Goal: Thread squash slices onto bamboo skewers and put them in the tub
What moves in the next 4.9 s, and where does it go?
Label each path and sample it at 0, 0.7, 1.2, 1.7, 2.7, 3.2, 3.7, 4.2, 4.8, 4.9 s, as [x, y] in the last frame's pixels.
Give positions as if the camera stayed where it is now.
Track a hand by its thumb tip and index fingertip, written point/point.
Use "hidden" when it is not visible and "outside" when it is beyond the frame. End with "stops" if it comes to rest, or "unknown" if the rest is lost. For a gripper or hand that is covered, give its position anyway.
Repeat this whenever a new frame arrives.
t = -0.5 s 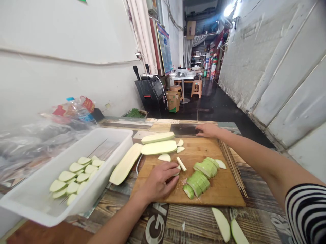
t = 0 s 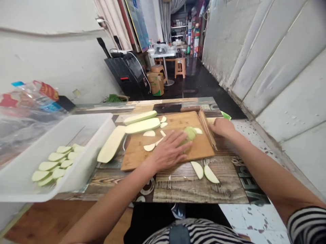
bamboo skewer: hidden hidden hidden [216, 114] [216, 116] [212, 105] [195, 142] [189, 146] stops
half-moon squash slice: [211, 175] [211, 175] [211, 175] [211, 175] [215, 179] [175, 132] [166, 116] [166, 120] [168, 121] [168, 121]
row of green squash slices: [188, 135] [186, 135] [175, 130] stops
left hand: [184, 156]/[191, 143] [178, 140]/[181, 128] [188, 134]/[192, 130] [195, 129]/[196, 128] [212, 177]/[210, 177] [173, 130]/[176, 136] [165, 118]/[166, 115] [162, 121]/[163, 119] [165, 121]/[164, 120] [165, 121]/[165, 121]
right hand: [210, 122]/[215, 124] [212, 128]/[213, 132] [214, 125]/[214, 127] [217, 119]/[213, 125] [216, 120]/[212, 125] [215, 117]/[210, 113] [194, 144]/[188, 140] [190, 149]/[185, 144] stops

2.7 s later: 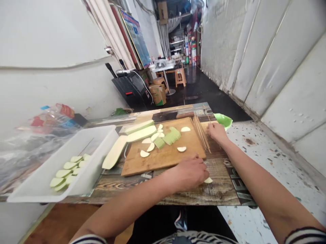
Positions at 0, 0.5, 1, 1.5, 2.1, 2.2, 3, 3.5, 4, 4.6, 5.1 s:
bamboo skewer: [209, 120] [200, 110] [184, 145] [180, 150] [180, 150] [181, 150] [182, 151] [181, 147] [183, 149] [185, 149] [187, 137]
half-moon squash slice: [207, 180] [166, 137] [160, 124] [160, 127] [162, 128] [162, 128] [166, 130] [168, 129] [174, 133] [180, 140] [186, 132]
left hand: [204, 178]/[203, 179] [164, 135]/[167, 140] [158, 126]/[160, 123] [157, 128]/[158, 127] [159, 128]/[159, 128] [159, 128]/[159, 128] [163, 130]/[165, 128] [165, 130]/[165, 128] [170, 133]/[172, 132] [177, 134]/[180, 134] [172, 142]/[166, 136]
right hand: [210, 124]/[207, 129] [202, 121]/[199, 118] [183, 147]/[179, 144] [181, 152]/[177, 148] [180, 152]/[176, 147] [180, 152]/[176, 147] [177, 150]/[175, 152] [180, 148]/[178, 149] [176, 143]/[176, 145] [179, 146]/[179, 150] [186, 138]/[185, 140]

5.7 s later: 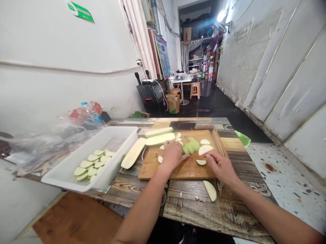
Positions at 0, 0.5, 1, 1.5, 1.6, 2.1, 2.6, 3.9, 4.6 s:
bamboo skewer: [207, 155] [206, 155] [206, 155] [206, 155] [205, 155] [204, 156] [202, 158] [199, 164] [199, 164]
half-moon squash slice: [205, 149] [205, 150] [205, 150] [205, 151] [204, 151] [203, 152] [201, 154] [197, 160] [197, 160]
left hand: [190, 154]/[183, 148] [186, 150]/[186, 139] [189, 157]/[187, 143] [185, 151]/[183, 151] [185, 151]/[183, 150] [184, 144]/[184, 143] [176, 136]/[174, 131] [175, 137]/[176, 136] [177, 137]/[177, 137]
right hand: [207, 156]/[203, 158] [207, 156]/[203, 159] [207, 156]/[203, 159] [206, 157]/[203, 160] [206, 157]/[203, 160] [205, 158]/[202, 161] [204, 160]/[201, 163] [200, 166]/[198, 172] [199, 166]/[199, 172]

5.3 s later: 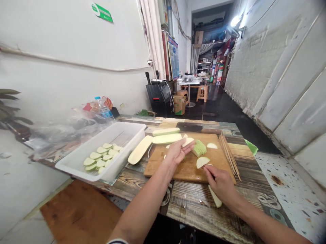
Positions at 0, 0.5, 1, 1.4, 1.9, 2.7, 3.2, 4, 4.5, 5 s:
bamboo skewer: [205, 167] [205, 165] [206, 163] [207, 162] [223, 152] [219, 154] [212, 160] [206, 166] stops
half-moon squash slice: [203, 161] [201, 161] [204, 159] [205, 157] [222, 147] [218, 149] [210, 155] [204, 161] stops
half-moon squash slice: [188, 142] [189, 141] [195, 144] [198, 146] [220, 139] [215, 143] [205, 148] [198, 156] stops
left hand: [186, 139]/[187, 138] [186, 138]/[188, 138] [193, 142]/[194, 142] [197, 145]/[198, 144] [198, 150]/[196, 142] [200, 158]/[197, 152] [184, 137]/[186, 136] [181, 136]/[182, 136] [183, 137]/[183, 137] [186, 140]/[186, 140]
right hand: [205, 170]/[202, 174] [204, 165]/[201, 169] [206, 165]/[203, 169] [206, 165]/[204, 168] [223, 152]/[218, 153] [219, 155]/[214, 156] [212, 163]/[208, 166] [207, 168]/[202, 169] [207, 168]/[202, 171] [205, 168]/[203, 175]

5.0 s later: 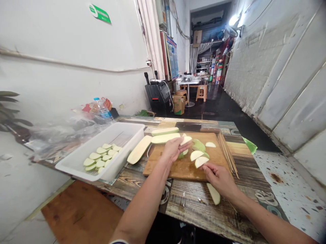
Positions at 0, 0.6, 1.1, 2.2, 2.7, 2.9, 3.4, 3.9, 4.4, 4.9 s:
bamboo skewer: [204, 166] [203, 165] [203, 164] [203, 160] [226, 145] [224, 146] [222, 148] [204, 164] stops
half-moon squash slice: [201, 161] [201, 159] [200, 159] [201, 155] [226, 141] [223, 141] [220, 143] [201, 159] stops
half-moon squash slice: [196, 155] [196, 153] [195, 153] [197, 149] [224, 135] [220, 135] [217, 136] [195, 153] stops
half-moon squash slice: [186, 140] [187, 139] [187, 140] [193, 142] [221, 128] [217, 129] [213, 129] [190, 147] stops
half-moon squash slice: [214, 195] [214, 195] [214, 195] [214, 195] [214, 195] [214, 196] [213, 162] [181, 135] stops
left hand: [185, 139]/[185, 139] [185, 138]/[186, 138] [186, 138]/[186, 138] [192, 140]/[194, 141] [216, 193]/[220, 187] [215, 197]/[220, 194] [213, 162]/[210, 162] [179, 135]/[180, 135] stops
right hand: [203, 167]/[201, 173] [202, 166]/[200, 169] [202, 161]/[199, 165] [202, 160]/[200, 165] [227, 147]/[222, 148] [225, 149]/[219, 150] [223, 152]/[217, 151] [206, 167]/[201, 168] stops

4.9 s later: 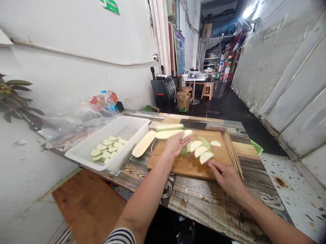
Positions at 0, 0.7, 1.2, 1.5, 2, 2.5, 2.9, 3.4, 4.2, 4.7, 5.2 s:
bamboo skewer: [209, 163] [208, 163] [206, 163] [206, 162] [207, 162] [206, 161] [208, 159] [216, 158] [213, 157] [212, 160] [211, 162]
half-moon squash slice: [206, 157] [206, 158] [203, 158] [204, 157] [204, 157] [204, 156] [206, 154] [213, 152] [210, 152] [209, 155] [208, 157]
half-moon squash slice: [200, 151] [201, 151] [198, 152] [199, 151] [199, 150] [199, 150] [201, 148] [206, 146] [205, 146] [203, 150] [202, 151]
half-moon squash slice: [195, 145] [196, 145] [194, 145] [195, 145] [195, 144] [195, 144] [196, 141] [200, 139] [199, 140] [197, 144] [196, 145]
half-moon squash slice: [187, 134] [192, 136] [190, 136] [190, 136] [191, 137] [191, 138] [193, 136] [195, 133] [195, 134] [186, 131] [187, 133]
left hand: [185, 133]/[185, 133] [190, 135]/[191, 135] [189, 134]/[189, 133] [190, 134]/[191, 133] [189, 135]/[191, 135] [191, 135]/[191, 136] [188, 130]/[191, 134] [188, 129]/[192, 130] [193, 132]/[197, 134] [185, 130]/[186, 131] [185, 132]/[189, 131]
right hand: [210, 166]/[206, 168] [209, 165]/[204, 167] [207, 168]/[202, 167] [207, 165]/[203, 168] [208, 165]/[204, 164] [208, 164]/[205, 167] [209, 162]/[205, 165] [219, 157]/[216, 163] [216, 161]/[210, 159] [216, 165]/[211, 162] [214, 166]/[208, 165]

